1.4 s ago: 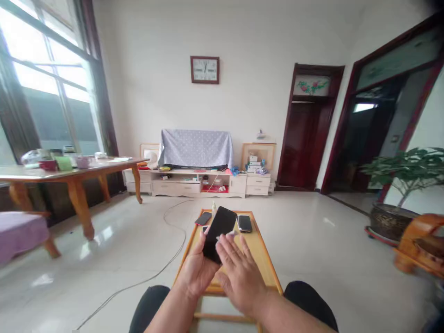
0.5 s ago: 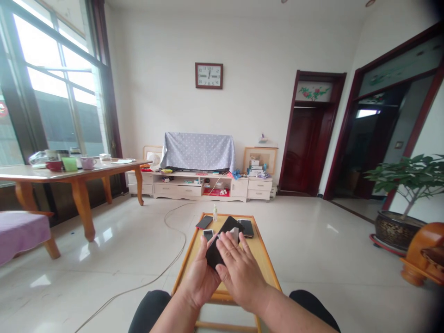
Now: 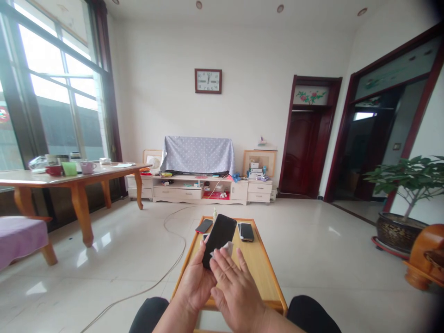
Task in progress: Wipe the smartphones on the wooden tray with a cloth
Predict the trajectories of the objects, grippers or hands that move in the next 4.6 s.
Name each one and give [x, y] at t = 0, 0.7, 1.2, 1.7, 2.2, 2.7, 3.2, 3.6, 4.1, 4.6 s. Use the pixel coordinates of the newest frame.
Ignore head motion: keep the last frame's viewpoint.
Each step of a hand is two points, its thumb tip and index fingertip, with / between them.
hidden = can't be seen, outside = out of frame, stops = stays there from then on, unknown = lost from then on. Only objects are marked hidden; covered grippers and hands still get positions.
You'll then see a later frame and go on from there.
smartphone with blue-purple gradient back: [219, 241] [225, 251] [228, 238] [223, 241] [223, 255] [218, 252] [219, 253] [222, 264] [222, 258] [221, 257]
small gray cleaning cloth: [227, 249] [229, 242] [231, 237] [232, 237] [240, 230] [227, 249] [231, 242] [231, 239] [230, 235] [229, 231]
left hand: [208, 243]/[218, 239] [215, 247]/[218, 239] [210, 245]/[222, 240] [207, 245]/[218, 239] [216, 251]/[215, 244] [213, 248]/[227, 247] [214, 248]/[227, 247] [219, 248]/[228, 246] [216, 250]/[225, 245] [216, 249]/[225, 246]
right hand: [218, 284]/[213, 258] [237, 254]/[239, 230] [212, 274]/[208, 248] [215, 271]/[212, 245] [239, 247]/[236, 230] [218, 284]/[216, 256] [218, 280]/[217, 248] [224, 249]/[223, 226] [225, 251]/[227, 227] [230, 255]/[230, 231]

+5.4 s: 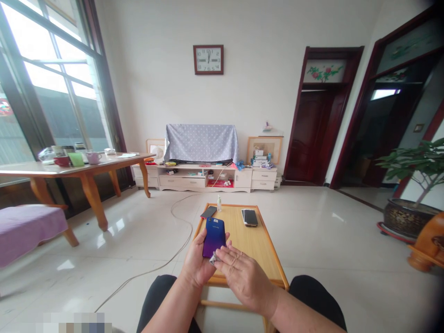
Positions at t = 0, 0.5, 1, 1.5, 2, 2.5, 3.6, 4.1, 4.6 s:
smartphone with blue-purple gradient back: [214, 240] [215, 239] [221, 249] [232, 242] [250, 218] stops
white smartphone: [212, 226] [212, 226] [212, 226] [212, 226] [212, 226] [212, 226] [215, 226] [226, 239] [230, 242]
small gray cleaning cloth: [214, 258] [233, 259] [232, 272] [239, 251] [252, 224] [252, 220] [253, 222] [238, 237] [243, 244]
left hand: [211, 229]/[223, 230] [213, 228]/[220, 225] [227, 234]/[220, 232] [228, 228]/[226, 227] [221, 225]/[215, 221] [226, 220]/[213, 215] [223, 221]/[213, 215] [231, 232]/[219, 227] [228, 224]/[235, 229]
right hand: [228, 275]/[213, 264] [241, 256]/[235, 258] [232, 258]/[228, 259] [241, 241]/[243, 249] [255, 218]/[256, 222] [255, 214]/[256, 220] [255, 214]/[253, 220] [234, 226]/[234, 233] [240, 232]/[239, 238]

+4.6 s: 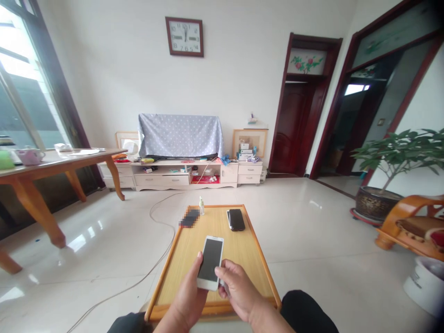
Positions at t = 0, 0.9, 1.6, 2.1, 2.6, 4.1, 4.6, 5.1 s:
white smartphone: [211, 262] [211, 274] [205, 268] [206, 269] [205, 270] [201, 274] [198, 272] [205, 275]
small gray cleaning cloth: [224, 286] [210, 303] hidden hidden hidden hidden outside [172, 328]
left hand: [202, 254]/[213, 256] [185, 303]/[205, 287] [176, 310]/[204, 302] [174, 313]/[204, 308] [150, 308]/[196, 299] [166, 308]/[198, 299] [163, 308]/[197, 296] [154, 309]/[202, 304]
right hand: [218, 267]/[218, 273] [219, 307]/[215, 296] outside outside outside outside outside outside

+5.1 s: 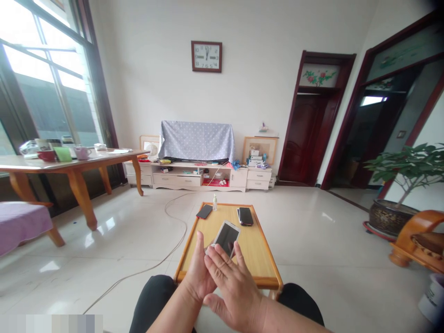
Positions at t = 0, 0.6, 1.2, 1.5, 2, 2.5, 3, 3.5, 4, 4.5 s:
white smartphone: [224, 243] [222, 244] [219, 246] [221, 249] [220, 240] [215, 243] [214, 243] [214, 241] [219, 240] [216, 243]
small gray cleaning cloth: [219, 240] [226, 232] [217, 259] [225, 225] [208, 252] [203, 264] [206, 276] [206, 267] [206, 258] [208, 263]
left hand: [207, 234]/[231, 238] [216, 236]/[223, 234] [223, 237]/[226, 230] [217, 233]/[230, 234] [215, 237]/[225, 236] [209, 235]/[224, 237] [209, 233]/[225, 232] [208, 230]/[224, 229] [206, 228]/[224, 232] [204, 229]/[223, 231]
right hand: [209, 291]/[209, 252] [227, 266]/[222, 242] [221, 266]/[217, 263] [232, 227]/[230, 224] [217, 248]/[208, 244] [212, 260]/[203, 254] [215, 270]/[207, 271] [213, 264]/[208, 268] [215, 250]/[208, 249] [216, 257]/[211, 260]

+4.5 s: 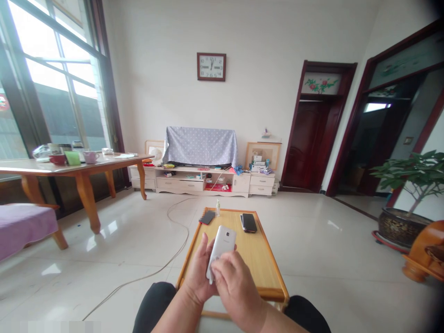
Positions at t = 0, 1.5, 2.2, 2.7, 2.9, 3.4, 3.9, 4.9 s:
white smartphone: [221, 251] [220, 255] [219, 255] [224, 253] [226, 253] [242, 234] [250, 223] [249, 220]
small gray cleaning cloth: [213, 271] [219, 274] [237, 269] [247, 279] [247, 271] [254, 247] [259, 232] [256, 229]
left hand: [209, 236]/[228, 238] [213, 239]/[229, 240] [220, 238]/[222, 240] [224, 237]/[222, 238] [227, 236]/[226, 238] [238, 221]/[238, 224] [253, 218]/[248, 218] [237, 213]/[234, 210]
right hand: [221, 265]/[216, 268] [229, 263]/[225, 266] [244, 259]/[241, 258] [239, 251]/[239, 261] [240, 248]/[239, 259] [251, 230]/[250, 236] [257, 219]/[256, 223] [254, 215]/[252, 222]

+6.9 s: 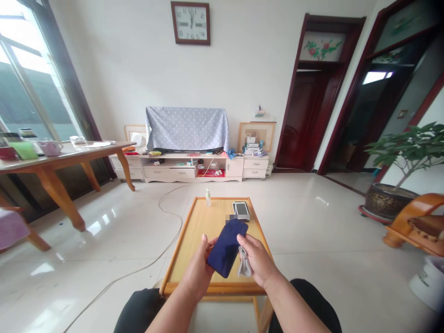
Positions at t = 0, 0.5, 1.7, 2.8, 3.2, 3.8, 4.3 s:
dark navy smartphone: [228, 247] [224, 250] [223, 249] [216, 253] [214, 251] [222, 257] [217, 254]
small gray cleaning cloth: [243, 263] [228, 270] [192, 314] [202, 262] [197, 294] [225, 241] [221, 255]
left hand: [209, 238]/[220, 240] [207, 263]/[222, 260] [191, 292]/[207, 289] [173, 292]/[203, 288] [177, 287]/[203, 277] [191, 289]/[219, 280] [178, 280]/[215, 274]
right hand: [240, 236]/[236, 242] [239, 263]/[237, 256] [204, 313]/[200, 309] [209, 277]/[205, 272] [207, 302]/[205, 300] [230, 249]/[223, 241] [223, 267]/[219, 260]

